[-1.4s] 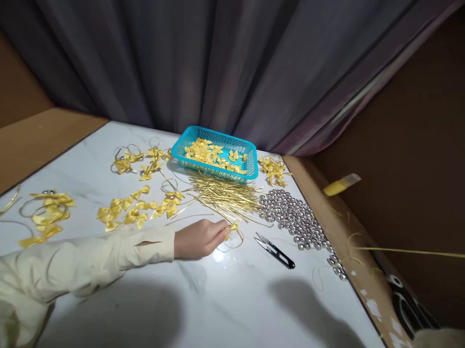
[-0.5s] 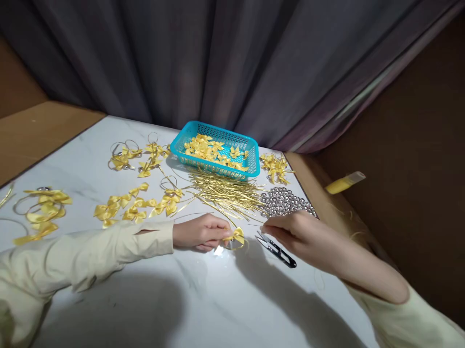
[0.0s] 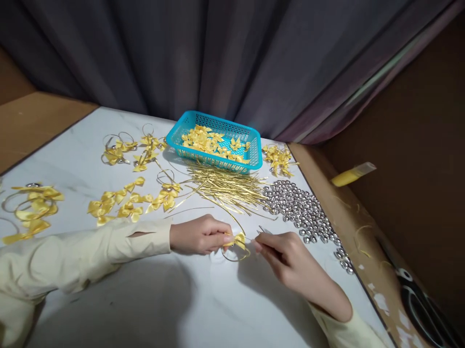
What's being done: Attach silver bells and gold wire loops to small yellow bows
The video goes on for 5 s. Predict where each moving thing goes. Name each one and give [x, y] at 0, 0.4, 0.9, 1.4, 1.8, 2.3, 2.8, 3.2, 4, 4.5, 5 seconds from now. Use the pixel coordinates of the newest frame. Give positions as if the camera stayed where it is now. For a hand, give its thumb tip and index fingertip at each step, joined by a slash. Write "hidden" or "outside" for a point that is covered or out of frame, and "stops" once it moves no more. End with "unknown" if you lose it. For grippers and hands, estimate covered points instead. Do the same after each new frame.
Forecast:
left hand: [235, 239]/[223, 251] [235, 241]/[223, 251] [235, 243]/[222, 252] [236, 238]/[224, 250] [237, 234]/[226, 245] [236, 230]/[226, 240] [234, 231]/[226, 242] [232, 232]/[225, 242] [234, 231]/[225, 243] [233, 231]/[226, 243] [234, 236]/[224, 247]
right hand: [257, 244]/[272, 262] [258, 244]/[266, 266] [251, 246]/[255, 268] [253, 246]/[259, 270] [255, 243]/[258, 266] [256, 241]/[256, 262] [255, 241]/[254, 262] [255, 240]/[254, 261] [254, 240]/[250, 259] [252, 240]/[248, 259] [251, 245]/[250, 266]

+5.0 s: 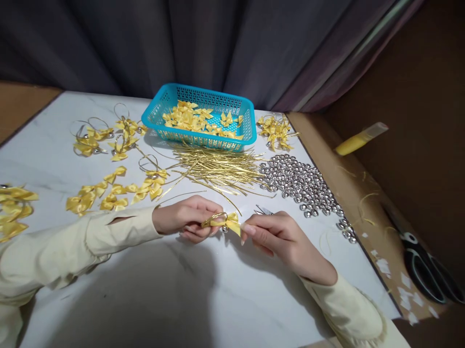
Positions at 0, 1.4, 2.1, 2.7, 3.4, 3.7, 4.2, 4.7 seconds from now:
needle with yellow thread: [240, 226] [239, 231] [239, 230] [242, 231] [244, 228] [250, 217] [245, 229] [243, 229]
left hand: [224, 219]/[214, 231] [217, 221]/[205, 231] [216, 220]/[202, 230] [222, 220]/[210, 233] [227, 216]/[213, 231] [228, 216]/[212, 226] [225, 223]/[214, 234] [225, 226]/[213, 237]
right hand: [244, 227]/[244, 248] [244, 234]/[242, 251] [246, 233]/[242, 250] [246, 234]/[245, 251] [249, 228]/[251, 249] [257, 219]/[266, 241] [249, 231]/[261, 253] [247, 233]/[262, 253]

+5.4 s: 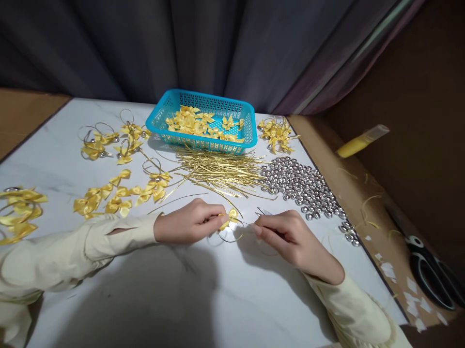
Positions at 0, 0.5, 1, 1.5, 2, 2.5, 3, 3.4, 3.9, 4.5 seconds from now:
yellow bow with silver bell and gold loop: [230, 219] [232, 214] [231, 210] [232, 213] [231, 214] [231, 216] [231, 220] [231, 219] [231, 226] [230, 233]
needle with yellow thread: [249, 225] [244, 222] [245, 219] [245, 221] [245, 222] [245, 222] [246, 224] [246, 223] [245, 229] [243, 234]
left hand: [226, 219]/[215, 230] [230, 209]/[218, 222] [224, 204]/[213, 221] [225, 206]/[213, 223] [226, 205]/[212, 224] [226, 206]/[212, 226] [227, 210]/[209, 227] [228, 206]/[209, 226] [230, 221]/[211, 231] [229, 229]/[213, 235]
right hand: [254, 227]/[266, 249] [249, 223]/[250, 240] [252, 222]/[248, 238] [251, 223]/[244, 238] [251, 224]/[245, 239] [250, 225]/[244, 240] [252, 224]/[246, 241] [252, 223]/[246, 241] [250, 231]/[252, 251] [248, 235]/[256, 256]

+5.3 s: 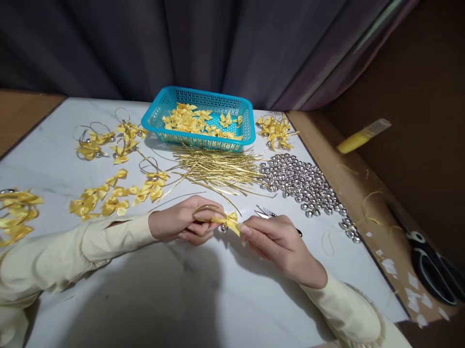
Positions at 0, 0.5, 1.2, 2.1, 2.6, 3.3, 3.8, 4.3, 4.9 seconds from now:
yellow bow with silver bell and gold loop: [227, 221] [226, 220] [227, 229] [230, 222] [231, 223] [228, 222] [227, 225] [226, 231] [225, 237]
left hand: [226, 219]/[207, 228] [230, 215]/[212, 226] [230, 224]/[213, 234] [225, 221]/[211, 236] [224, 226]/[209, 238] [217, 226]/[204, 235] [217, 229]/[206, 236] [215, 234]/[203, 238] [212, 238]/[202, 243]
right hand: [243, 228]/[246, 251] [242, 226]/[244, 248] [234, 229]/[241, 252] [235, 225]/[232, 232] [245, 221]/[230, 229] [255, 231]/[240, 227] [236, 234]/[234, 232] [237, 237]/[231, 237] [232, 241]/[231, 239]

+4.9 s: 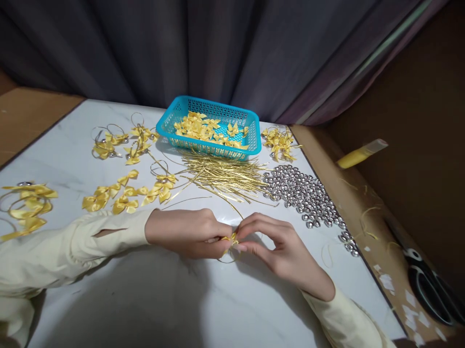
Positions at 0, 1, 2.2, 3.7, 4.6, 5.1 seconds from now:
yellow bow with silver bell and gold loop: [232, 241] [230, 255] [225, 246] [224, 246] [224, 250] [224, 251]
needle with yellow thread: hidden [246, 233] hidden [232, 226] [237, 247] [235, 245]
left hand: [219, 242]/[211, 245] [217, 250]/[209, 253] [223, 242]/[205, 247] [217, 244]/[196, 257] stops
right hand: [238, 245]/[238, 244] [263, 223]/[260, 229] [293, 210]/[290, 195] [235, 227]/[240, 231] [248, 247]/[236, 245] [251, 241]/[239, 249]

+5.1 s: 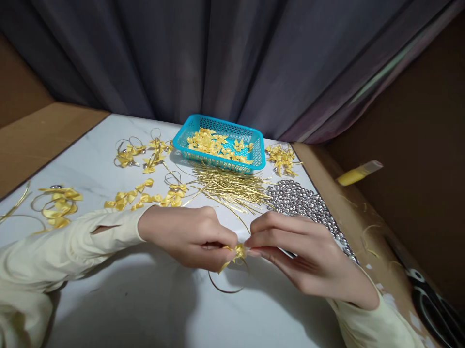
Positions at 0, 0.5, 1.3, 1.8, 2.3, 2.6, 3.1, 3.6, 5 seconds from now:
yellow bow with silver bell and gold loop: [235, 254] [235, 256] [236, 257] [234, 262] [234, 272] [233, 273] [231, 277] [237, 260] [228, 253]
needle with yellow thread: [246, 249] [245, 251] [261, 235] [264, 231] [286, 218] [300, 211] [297, 209] hidden [233, 242]
left hand: [225, 252]/[210, 258] [226, 253]/[210, 257] [225, 251]/[210, 254] [221, 256]/[207, 257] [217, 264]/[209, 264] [217, 266]/[208, 265] [217, 269]/[206, 267] [225, 257]/[214, 260] [225, 249]/[214, 252]
right hand: [259, 246]/[249, 253] [257, 246]/[248, 255] [290, 217]/[275, 213] [308, 201]/[278, 202] [326, 187]/[306, 181] [341, 180]/[325, 172] [332, 175]/[320, 169] [290, 222]/[274, 210] [238, 239]/[234, 243]

